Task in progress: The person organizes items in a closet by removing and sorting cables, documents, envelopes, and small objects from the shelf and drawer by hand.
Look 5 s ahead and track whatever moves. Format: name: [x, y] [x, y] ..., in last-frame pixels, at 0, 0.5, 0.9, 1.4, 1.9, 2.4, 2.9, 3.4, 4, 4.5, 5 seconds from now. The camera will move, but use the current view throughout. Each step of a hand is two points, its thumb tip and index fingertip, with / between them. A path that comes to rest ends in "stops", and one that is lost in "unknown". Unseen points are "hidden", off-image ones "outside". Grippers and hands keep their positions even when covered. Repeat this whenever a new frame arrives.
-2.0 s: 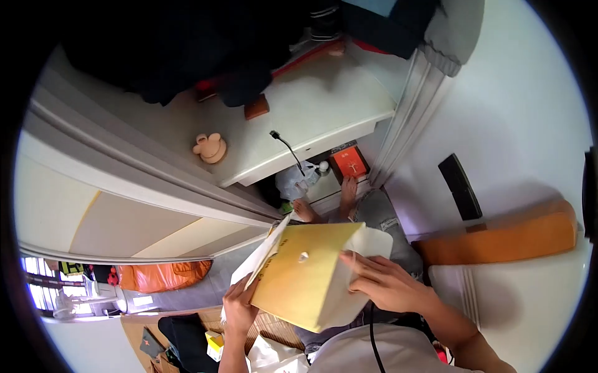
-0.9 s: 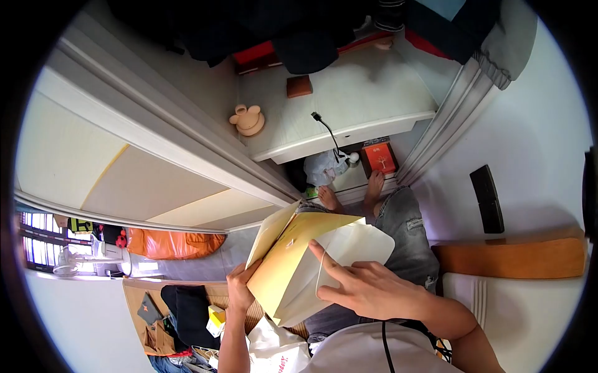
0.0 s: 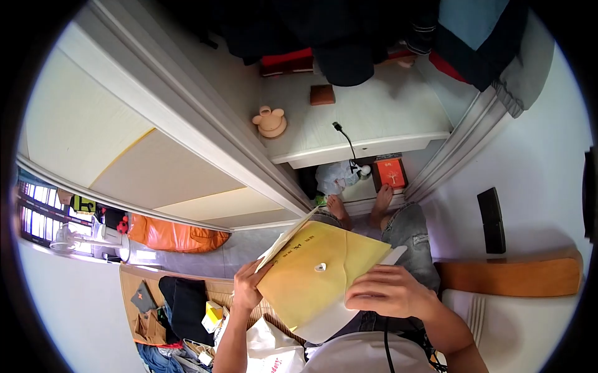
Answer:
yellow document envelope: [316, 272] [312, 281] [329, 244] [308, 274] [335, 263] [332, 269] stops
white paper documents: [287, 238] [287, 241] [269, 221] [264, 217] hidden hidden hidden hidden hidden hidden hidden
short black cable: [351, 145] [351, 145] [351, 145] [351, 145] [351, 145] [351, 145] [353, 142] [277, 275] [216, 334] [222, 337] [222, 337]
left hand: [270, 280]/[271, 264] [273, 282]/[274, 267] [251, 272]/[250, 255] [250, 246]/[242, 205] [266, 237]/[279, 250] [296, 282]/[296, 277] [297, 282]/[299, 278] [289, 280]/[274, 257] [223, 338]/[222, 337] [233, 304]/[210, 295] [333, 199]/[351, 198]
right hand: [361, 306]/[354, 302] [349, 310]/[339, 291] [405, 240]/[397, 231] [376, 232]/[372, 222] [381, 249]/[385, 236] [375, 252]/[376, 234] [351, 158]/[352, 160] [288, 264]/[281, 261] outside/[174, 354] [312, 232]/[303, 214] [378, 204]/[361, 171]

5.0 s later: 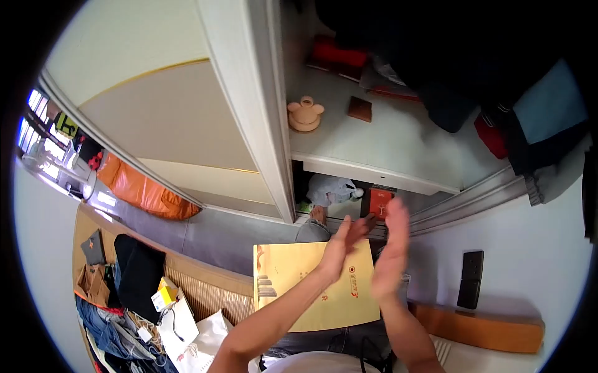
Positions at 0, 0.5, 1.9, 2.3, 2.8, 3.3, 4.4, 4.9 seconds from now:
bunch of clear zip pouches: [391, 80] [391, 80] [399, 124] [364, 240] [240, 316] [190, 342] [192, 330] [192, 330]
left hand: [352, 219]/[364, 222] [327, 269]/[333, 259] [341, 315]/[348, 304] [235, 262]/[257, 244] [212, 309]/[212, 292] [175, 349]/[169, 337] [337, 240]/[343, 227] [299, 257]/[303, 249]
right hand: [414, 243]/[400, 205] [413, 128]/[414, 126] [441, 136]/[429, 129] [401, 254]/[393, 240] [274, 318]/[272, 308] [229, 365]/[223, 350] [429, 154]/[431, 146] [436, 111]/[439, 104]

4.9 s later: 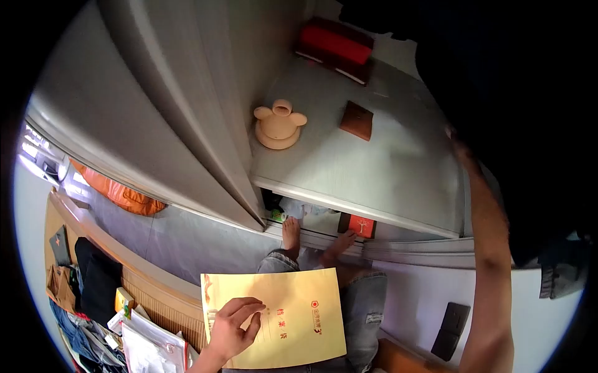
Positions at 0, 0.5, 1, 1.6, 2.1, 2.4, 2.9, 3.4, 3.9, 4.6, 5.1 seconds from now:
pink figurine lid: hidden [440, 133] [298, 353] [341, 370] outside outside outside outside outside [341, 369] [338, 353]
round pink figurine base: hidden [425, 137] [263, 347] outside [308, 372] outside outside outside outside outside [333, 366]
left hand: [258, 315]/[263, 308] [319, 309]/[328, 296] [288, 372]/[271, 308] outside/[327, 365] outside/[316, 348] [291, 360]/[321, 353] [294, 367]/[320, 364] outside/[320, 370] [288, 353]/[321, 354] [295, 357]/outside outside/[338, 369]
right hand: [447, 134]/[452, 125] [434, 134]/[446, 120] [294, 362]/[297, 349] [332, 370]/[332, 353] outside/[334, 363] outside outside outside/[323, 371] outside/[332, 371] [367, 360]/[336, 349] [358, 334]/[323, 333]

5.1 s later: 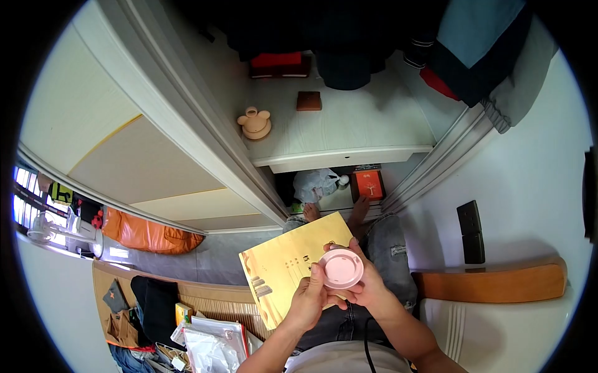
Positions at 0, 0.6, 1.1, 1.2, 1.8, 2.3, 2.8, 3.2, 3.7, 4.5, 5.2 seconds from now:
round pink figurine base: [341, 269] [346, 273] [322, 283] [324, 282] [322, 283] [320, 286] [318, 288] [323, 304] [323, 312] [314, 305] [318, 320]
left hand: [312, 263]/[346, 269] [331, 286]/[310, 251] [343, 297]/[322, 262] [343, 294]/[322, 262] [337, 292]/[322, 259] [333, 294]/[318, 262] [334, 296]/[313, 254] [335, 302]/[328, 284] [334, 313]/[327, 292] [318, 303]/[313, 286] [321, 320]/[318, 301]
right hand: [356, 239]/[328, 246] [355, 246]/[331, 252] [353, 257]/[353, 242] [343, 291]/[344, 271] [330, 296]/[329, 267] [329, 299]/[324, 271] [321, 314]/[313, 271] [323, 319]/[310, 279] [319, 324]/[309, 290] [321, 320]/[320, 287] [330, 308]/[325, 295]

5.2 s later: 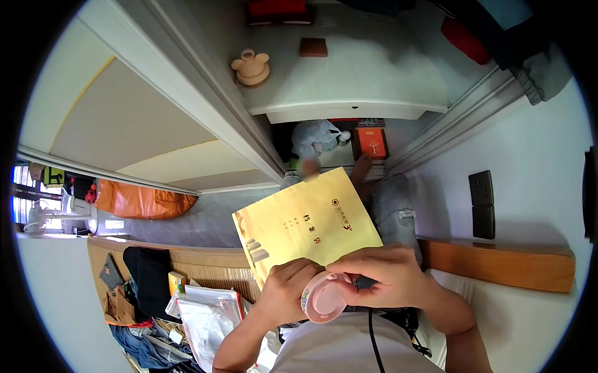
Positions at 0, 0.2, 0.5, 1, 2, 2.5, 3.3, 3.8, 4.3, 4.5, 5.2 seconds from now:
pink figurine lid: hidden hidden hidden [314, 238] [300, 250] [298, 252] [298, 259] [300, 261] [297, 259] [297, 259] [321, 270]
round pink figurine base: [325, 297] [325, 299] [317, 261] [317, 262] [306, 265] [304, 266] [307, 269] [310, 269] [303, 274] [304, 273] [315, 291]
left hand: [327, 295]/[325, 273] [326, 296]/[324, 273] [323, 272]/[311, 241] [307, 271]/[296, 238] [301, 270]/[293, 255] [299, 271]/[290, 257] [302, 277]/[296, 260] [304, 280]/[298, 262] [295, 280]/[291, 265] [295, 280]/[290, 266] [299, 290]/[303, 276]
right hand: [340, 284]/[336, 268] [340, 285]/[336, 269] [337, 262]/[332, 244] [340, 257]/[338, 235] [322, 261]/[323, 252] [320, 259]/[319, 251] [318, 266]/[309, 251] [319, 266]/[311, 251] [318, 273]/[311, 257] [317, 271]/[310, 256] [311, 271]/[309, 262]

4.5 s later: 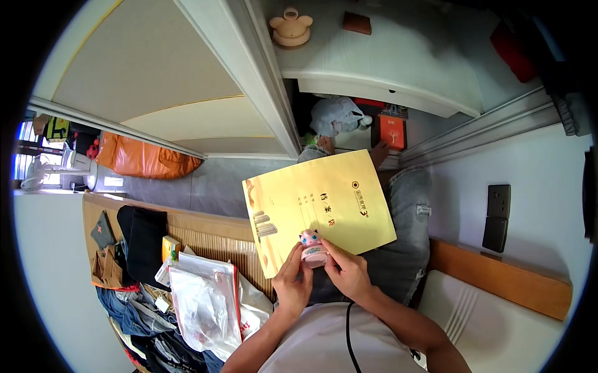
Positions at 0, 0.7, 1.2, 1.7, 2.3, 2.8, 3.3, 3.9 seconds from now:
pink figurine lid: [310, 240] [334, 255] [379, 252] [353, 243] [378, 241] [391, 235] [383, 251] [369, 296]
round pink figurine base: [315, 256] [325, 277] [276, 267] [303, 261] [312, 249] [339, 332] [335, 291] [332, 259]
left hand: [304, 262]/[300, 246] [307, 273]/[315, 260] [274, 260]/[279, 247] [303, 253]/[311, 238] [302, 239]/[320, 216] [307, 350]/[367, 313] unknown
right hand: [329, 256]/[326, 238] [324, 255]/[322, 245] [362, 243]/[366, 239] [375, 224]/[353, 221] [398, 250]/[380, 218] [410, 241]/[396, 214] [403, 253]/[389, 234] [342, 290]/[335, 264]

